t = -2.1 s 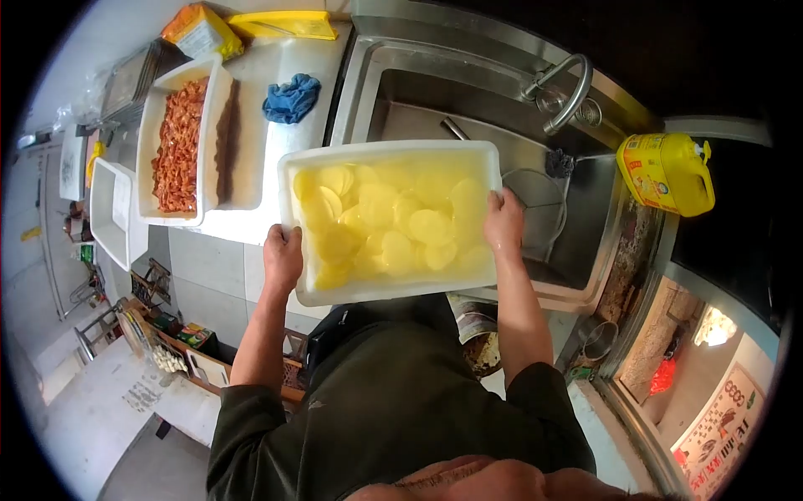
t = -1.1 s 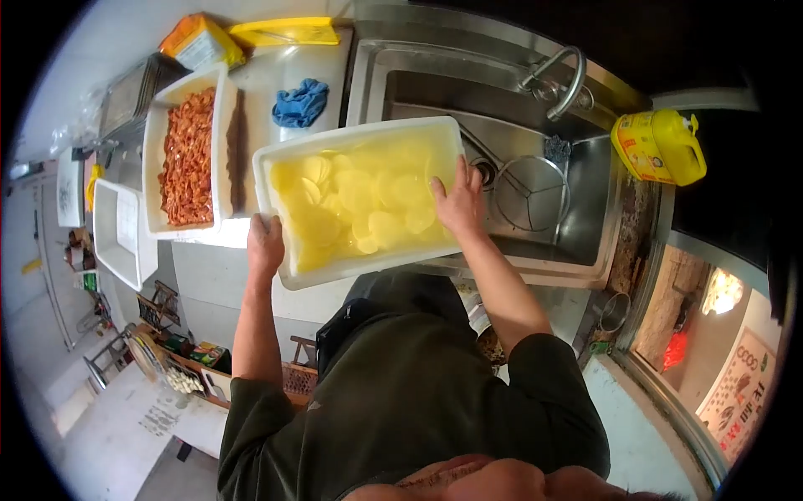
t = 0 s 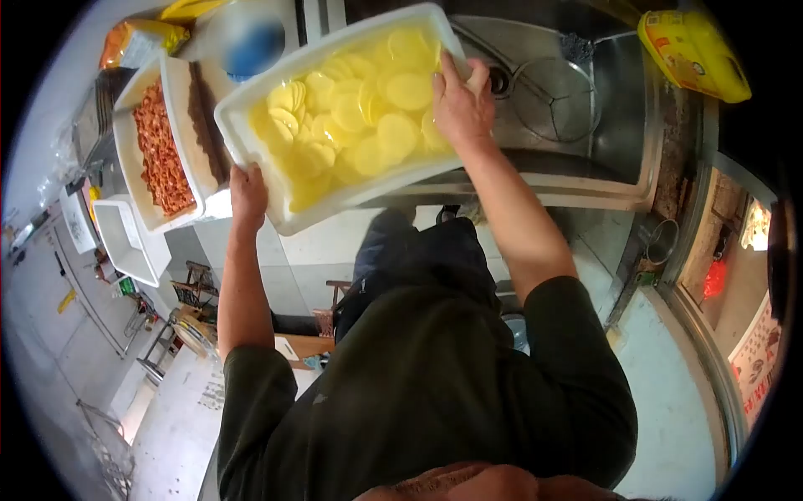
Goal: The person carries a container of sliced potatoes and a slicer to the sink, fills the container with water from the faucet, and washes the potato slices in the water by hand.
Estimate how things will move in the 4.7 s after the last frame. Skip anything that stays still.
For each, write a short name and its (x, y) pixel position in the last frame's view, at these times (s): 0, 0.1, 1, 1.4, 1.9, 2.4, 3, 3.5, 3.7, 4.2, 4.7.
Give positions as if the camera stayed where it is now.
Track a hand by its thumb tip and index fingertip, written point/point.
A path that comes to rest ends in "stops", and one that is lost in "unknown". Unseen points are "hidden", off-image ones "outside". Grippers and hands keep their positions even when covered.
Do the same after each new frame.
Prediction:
white plastic tub of potato slices: (346, 119) (345, 123) (344, 121) (354, 116) (360, 113) (363, 114) (368, 114) (366, 117) (368, 119) (369, 118) (357, 128)
left hand: (253, 164)/(256, 168) (255, 164)/(257, 170) (261, 158)/(261, 156) (264, 159)/(264, 152) (265, 165)/(271, 152) (263, 170)/(274, 157) (265, 175)/(279, 163) (265, 180)/(279, 166) (266, 182)/(279, 166) (267, 185)/(280, 169) (272, 208)/(283, 192)
right hand: (435, 79)/(444, 57) (437, 78)/(443, 57) (423, 95)/(446, 61) (406, 113)/(431, 69) (398, 108)/(419, 62) (391, 104)/(414, 58) (395, 101)/(417, 56) (394, 98)/(416, 55) (391, 98)/(414, 55) (388, 103)/(408, 59) (380, 113)/(393, 63)

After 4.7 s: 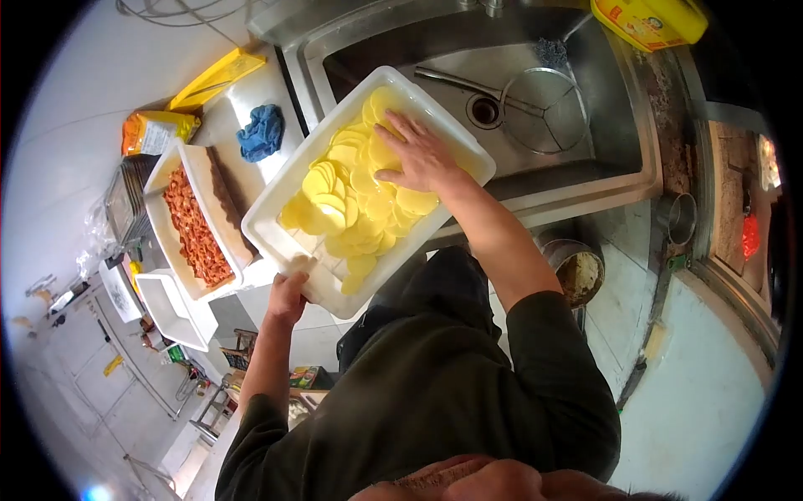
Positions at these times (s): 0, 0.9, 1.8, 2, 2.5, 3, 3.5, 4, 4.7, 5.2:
white plastic tub of potato slices: (364, 190) (362, 193) (361, 191) (362, 192) (368, 187) (376, 182) (378, 181) (381, 179) (377, 183) (371, 186)
left hand: (303, 273)/(312, 258) (287, 273)/(297, 261) (282, 263)/(289, 253) (281, 259)/(286, 250) (287, 245)/(289, 236) (290, 236)/(291, 228) (294, 219)/(295, 213) (300, 216)/(296, 215) (301, 221)/(294, 220) (300, 222)/(290, 219)
right hand: (381, 173)/(381, 125) (381, 172)/(388, 124) (386, 170)/(396, 125) (385, 168)/(397, 123) (399, 162)/(409, 121) (405, 158)/(416, 117) unknown

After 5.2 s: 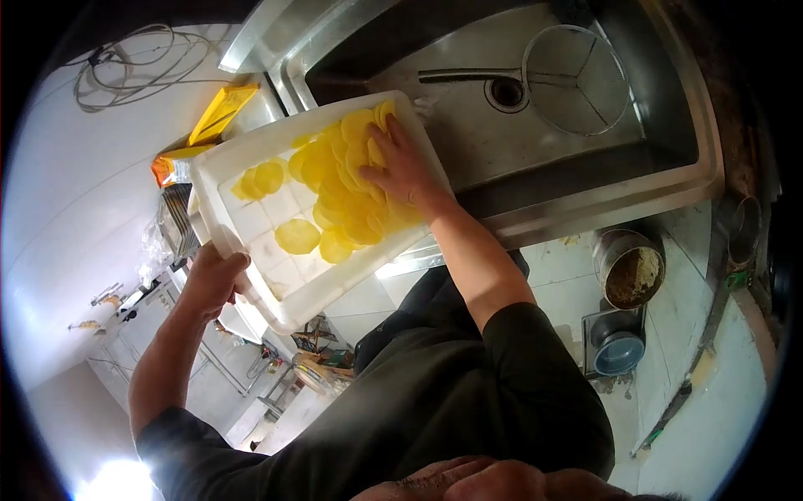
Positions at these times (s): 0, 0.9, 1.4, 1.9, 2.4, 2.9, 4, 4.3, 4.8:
white plastic tub of potato slices: (320, 207) (319, 207) (316, 209) (318, 197) (335, 191) (355, 193) (344, 176) (335, 176) (298, 167)
left hand: (243, 256)/(244, 250) (245, 253)/(246, 250) (242, 253)/(243, 251) (254, 255)/(255, 251) (251, 241)/(250, 234) (282, 244)/(285, 241) (286, 239)/(289, 235) stops
right hand: (360, 170)/(371, 129) (362, 171)/(374, 129) (358, 170)/(371, 126) (350, 165)/(356, 120) (416, 146)/(438, 121) (427, 89)/(435, 67) (554, 324)/(569, 318) (494, 323)/(502, 332) (548, 374)/(552, 370)

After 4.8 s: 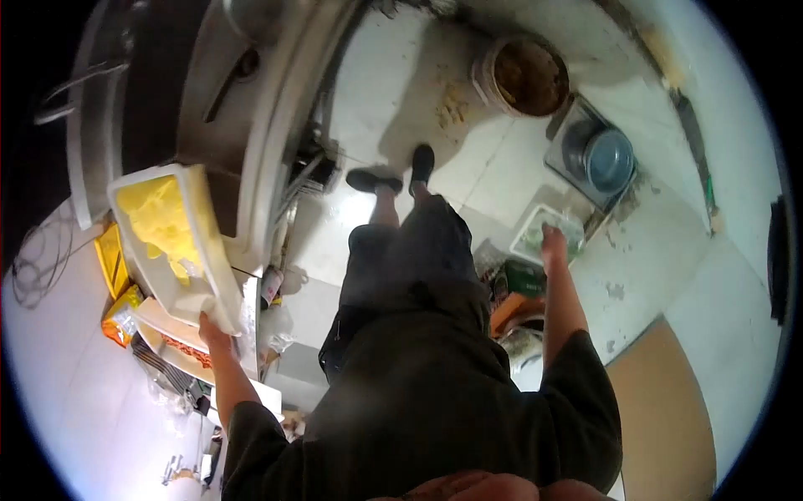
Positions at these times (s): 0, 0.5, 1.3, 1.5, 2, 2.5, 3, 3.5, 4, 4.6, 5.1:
white plastic tub of potato slices: (173, 248) (182, 246) (204, 223) (207, 223) (203, 231) (180, 250) (169, 254) (169, 256) (169, 259) (175, 260) (194, 229)
long-handled wire mesh strainer: (248, 31) (248, 31) (278, 4) (262, 4) (259, 34) outside (533, 92) (531, 74) (446, 70) hidden hidden
right hand: (543, 227)/(545, 221) (394, 90)/(397, 77) (226, 121)/(218, 107) (224, 125)/(233, 107) outside (499, 47)/(484, 8) (552, 200)/(558, 185) (510, 149)/(520, 145) (470, 152)/(478, 141) (392, 64)/(395, 59) (159, 173)/(148, 149)

